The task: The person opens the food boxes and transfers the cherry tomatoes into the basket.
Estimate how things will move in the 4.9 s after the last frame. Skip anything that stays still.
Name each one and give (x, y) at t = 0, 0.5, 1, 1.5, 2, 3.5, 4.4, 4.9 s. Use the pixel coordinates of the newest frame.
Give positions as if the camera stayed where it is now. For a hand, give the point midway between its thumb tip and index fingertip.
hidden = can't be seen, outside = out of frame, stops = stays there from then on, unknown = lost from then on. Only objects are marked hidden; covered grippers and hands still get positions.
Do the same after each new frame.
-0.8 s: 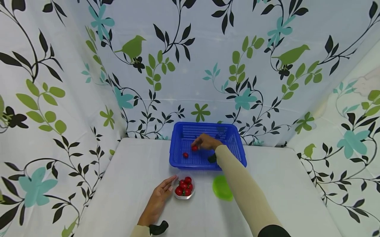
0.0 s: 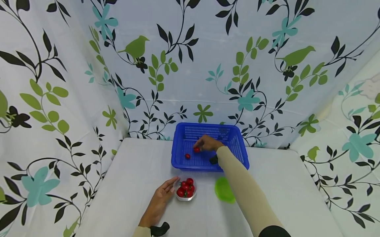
right hand: (194, 149) (194, 150) (194, 150) (196, 149) (195, 139) (188, 169) (185, 183) (184, 185)

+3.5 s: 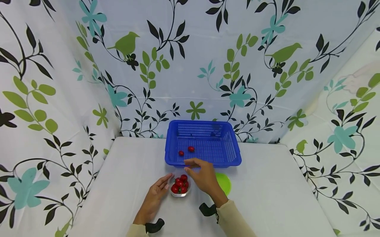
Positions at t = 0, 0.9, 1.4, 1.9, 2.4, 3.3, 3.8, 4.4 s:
right hand: (181, 165) (178, 179) (178, 182) (177, 183) (176, 186) (174, 182) stops

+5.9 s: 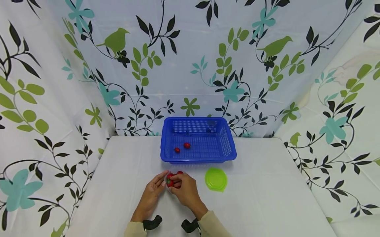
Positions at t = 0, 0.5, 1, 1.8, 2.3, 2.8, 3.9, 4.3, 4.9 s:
red cherry tomato: hidden hidden hidden (173, 178) (173, 178) (174, 177) (182, 165) (185, 160) (190, 152)
right hand: (168, 184) (168, 184) (168, 184) (172, 179) (170, 178) (170, 177) (179, 165) (181, 160) (187, 152)

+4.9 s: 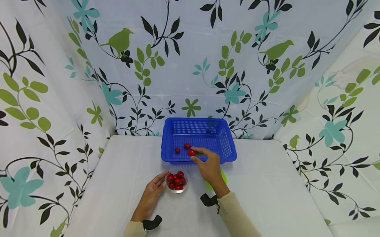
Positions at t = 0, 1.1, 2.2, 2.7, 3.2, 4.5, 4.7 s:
red cherry tomato: (191, 153) (197, 143) (201, 133) (201, 131) (200, 131) (198, 134) (197, 135)
right hand: (188, 152) (195, 143) (198, 133) (198, 130) (197, 131) (194, 134) (193, 135)

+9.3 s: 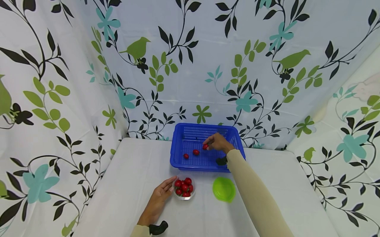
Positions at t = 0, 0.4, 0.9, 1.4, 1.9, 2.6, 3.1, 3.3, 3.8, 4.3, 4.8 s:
red cherry tomato: (205, 147) (206, 148) (206, 149) (207, 150) (208, 150) (208, 152) (208, 152) (208, 152) (209, 152) (212, 159) (212, 159)

